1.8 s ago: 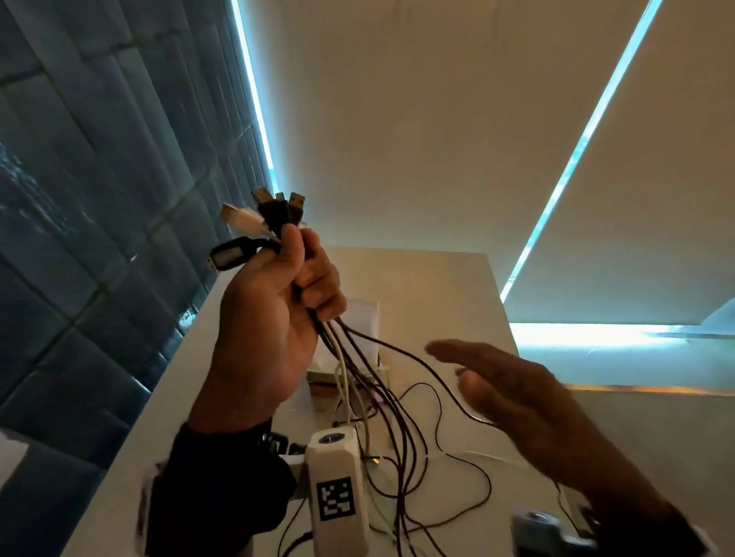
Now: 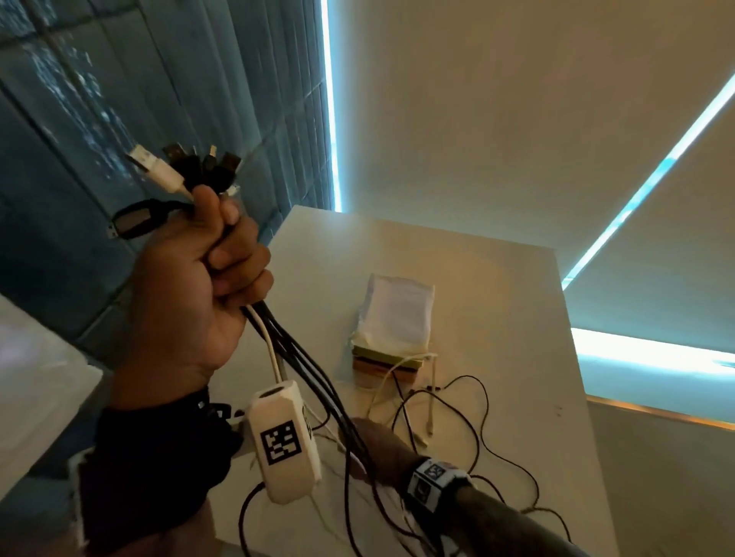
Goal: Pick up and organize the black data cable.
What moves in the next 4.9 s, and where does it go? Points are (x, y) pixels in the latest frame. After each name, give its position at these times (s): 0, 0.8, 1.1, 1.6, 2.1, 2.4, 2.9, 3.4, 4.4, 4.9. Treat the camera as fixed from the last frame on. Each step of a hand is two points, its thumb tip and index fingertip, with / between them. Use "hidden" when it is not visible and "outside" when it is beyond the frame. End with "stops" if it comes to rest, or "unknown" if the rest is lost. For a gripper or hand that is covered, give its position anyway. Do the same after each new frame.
bundle of black and white cables: (258, 316) (355, 330) (355, 305) (340, 310) (343, 332) (358, 301) (332, 311) (324, 317) (317, 310) hidden
thin black data cable: (482, 436) (374, 290) (382, 327) (401, 378) (389, 272) (370, 290) (379, 337) (393, 322) (447, 325) hidden
left hand: (209, 189)/(230, 224) (365, 240)/(378, 267) (339, 221)/(351, 243) (311, 213)/(316, 237) (343, 257)/(350, 271) (339, 219)/(351, 238) (317, 202)/(314, 228) (321, 218)/(323, 238) (311, 213)/(305, 236) unknown
right hand: (348, 437)/(348, 429) (390, 300)/(380, 316) (392, 323)/(389, 344) (383, 387)/(375, 397) (403, 288)/(396, 300) (387, 300)/(383, 319) (398, 351)/(395, 367) (416, 328)/(412, 340) (528, 370)/(528, 395) unknown

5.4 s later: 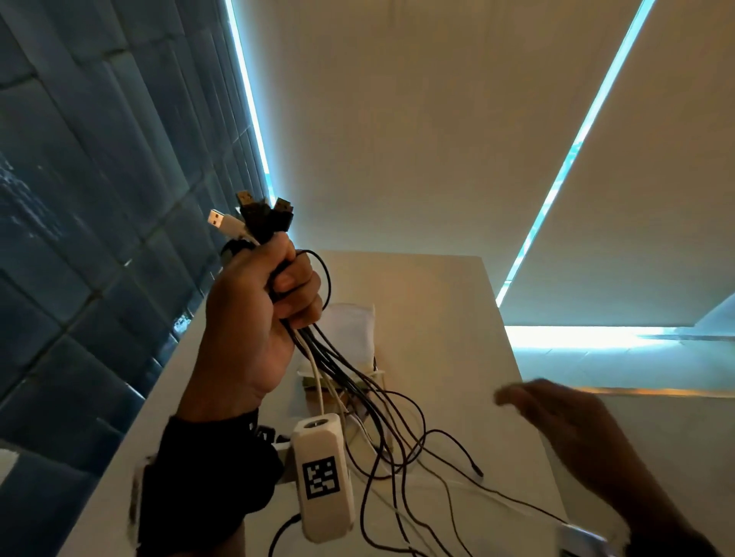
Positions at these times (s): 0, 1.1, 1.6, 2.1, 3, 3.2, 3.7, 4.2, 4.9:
bundle of black and white cables: hidden (328, 330) (293, 364) (288, 361) (328, 366) (330, 374) (324, 360) (315, 365) (269, 352)
thick black data cable: (423, 434) (423, 434) (423, 434) (423, 434) (389, 371) (374, 368) (342, 318) (330, 311) (333, 364)

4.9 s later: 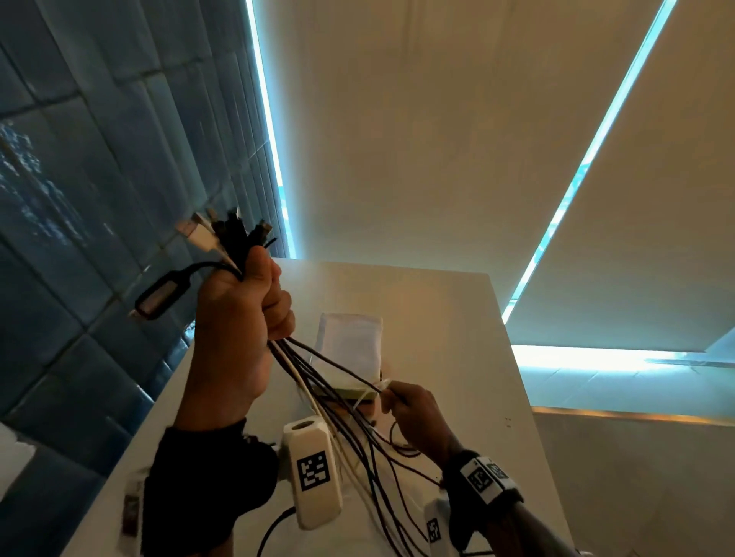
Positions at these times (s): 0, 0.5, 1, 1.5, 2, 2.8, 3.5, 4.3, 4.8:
bundle of black and white cables: (287, 354) (305, 352) (304, 343) (286, 352) (308, 344) (287, 348) (307, 343) (291, 345) hidden
thick black data cable: (345, 370) (359, 270) (353, 346) (342, 359) (336, 305) (344, 343) (333, 300) (408, 363) hidden
left hand: (263, 252)/(272, 283) (287, 262)/(295, 288) (277, 248)/(276, 281) (266, 257)/(267, 286) (290, 271)/(298, 289) (262, 251)/(258, 285) (292, 272)/(296, 296) (273, 260)/(268, 292) unknown
right hand: (387, 393)/(384, 412) (376, 302)/(372, 317) (378, 361)/(371, 377) (375, 383)/(371, 398) (339, 334)/(338, 348) (370, 353)/(364, 372) (344, 303)/(339, 324) (489, 395)/(501, 419) unknown

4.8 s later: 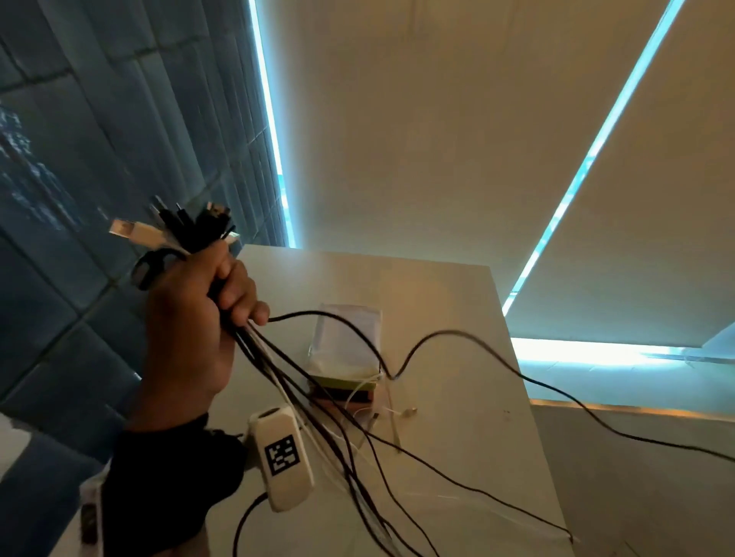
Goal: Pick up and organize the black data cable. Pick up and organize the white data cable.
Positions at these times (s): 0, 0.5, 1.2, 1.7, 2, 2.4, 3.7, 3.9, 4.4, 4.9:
bundle of black and white cables: hidden hidden (333, 360) (303, 360) (293, 362) (274, 364) (300, 328) (288, 331) (287, 331) (352, 345)
thick black data cable: hidden hidden hidden (415, 393) (390, 402) (360, 404) (408, 365) (411, 378) (409, 397) (407, 384)
off-white data cable: (365, 385) (365, 385) (365, 385) (365, 385) (365, 385) (368, 385) (348, 309) (361, 325) (418, 378) hidden

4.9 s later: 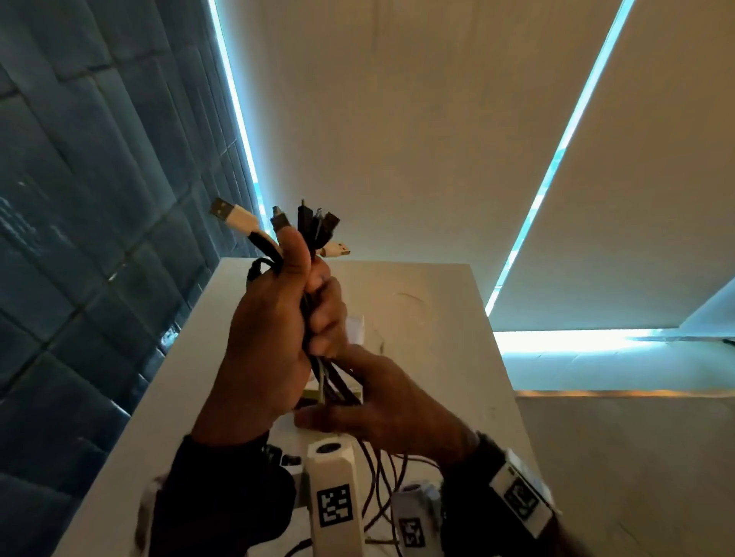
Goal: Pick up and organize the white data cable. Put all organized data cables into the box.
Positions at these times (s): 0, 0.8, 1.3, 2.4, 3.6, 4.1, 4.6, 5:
bundle of black and white cables: (319, 362) (256, 366) (253, 374) (307, 359) (323, 276) (329, 275) (325, 313) (392, 330)
thick black data cable: (379, 397) (378, 377) (331, 381) hidden hidden hidden hidden hidden
thin white data cable: (411, 300) (411, 300) (395, 298) (327, 334) hidden hidden hidden hidden
left hand: (288, 236)/(319, 296) (227, 273)/(245, 312) (246, 301)/(252, 343) (289, 262)/(314, 307) (293, 174)/(301, 205) (314, 177)/(325, 205) (308, 216)/(312, 245) (399, 274)/(429, 306)
right hand: (303, 412)/(296, 361) (384, 349)/(391, 360) (389, 355)/(383, 350) (347, 350)/(359, 372) unknown

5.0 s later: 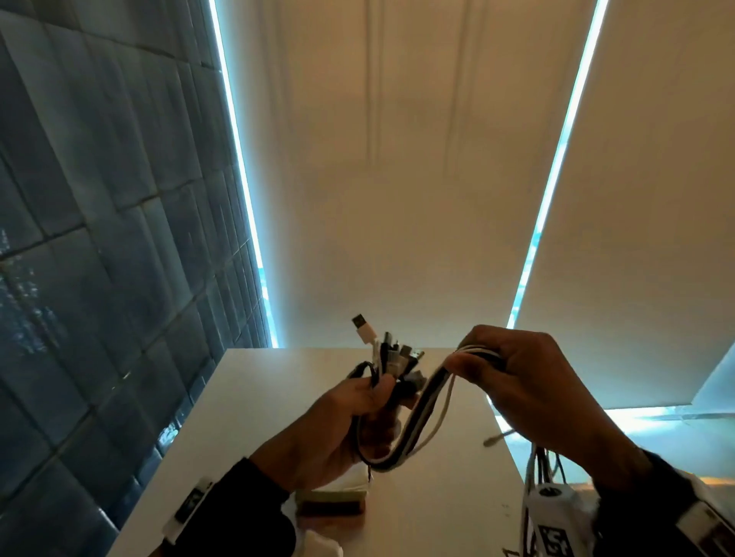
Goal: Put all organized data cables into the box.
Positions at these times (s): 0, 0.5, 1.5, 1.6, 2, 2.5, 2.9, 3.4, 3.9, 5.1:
bundle of black and white cables: (396, 425) (395, 445) (387, 424) (380, 431) (348, 410) (361, 402) (322, 408) (324, 448) (367, 443) (373, 442)
left hand: (399, 375)/(426, 401) (431, 461)/(436, 444) (413, 392)/(422, 438) (402, 383)/(419, 417) (340, 344)/(351, 374) (377, 342)/(363, 376) (326, 337)/(333, 359) (359, 391)/(350, 411) (414, 458)/(403, 441) (418, 442)/(395, 466)
right hand: (454, 361)/(453, 373) (400, 390)/(407, 396) (390, 409)/(380, 389) (374, 448)/(366, 422) (376, 466)/(395, 467) (383, 402)/(363, 407) (373, 440)/(381, 505) (446, 435)/(459, 460) (393, 380)/(402, 388) (432, 339)/(423, 363)

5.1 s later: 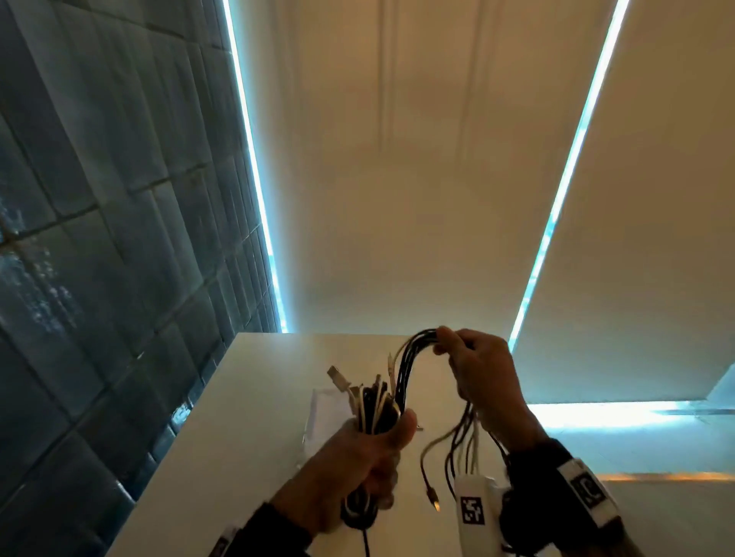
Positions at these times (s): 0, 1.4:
bundle of black and white cables: (379, 425) (328, 396)
left hand: (423, 425)/(400, 448) (322, 329)/(326, 350)
right hand: (440, 325)/(431, 349) (411, 398)/(363, 432)

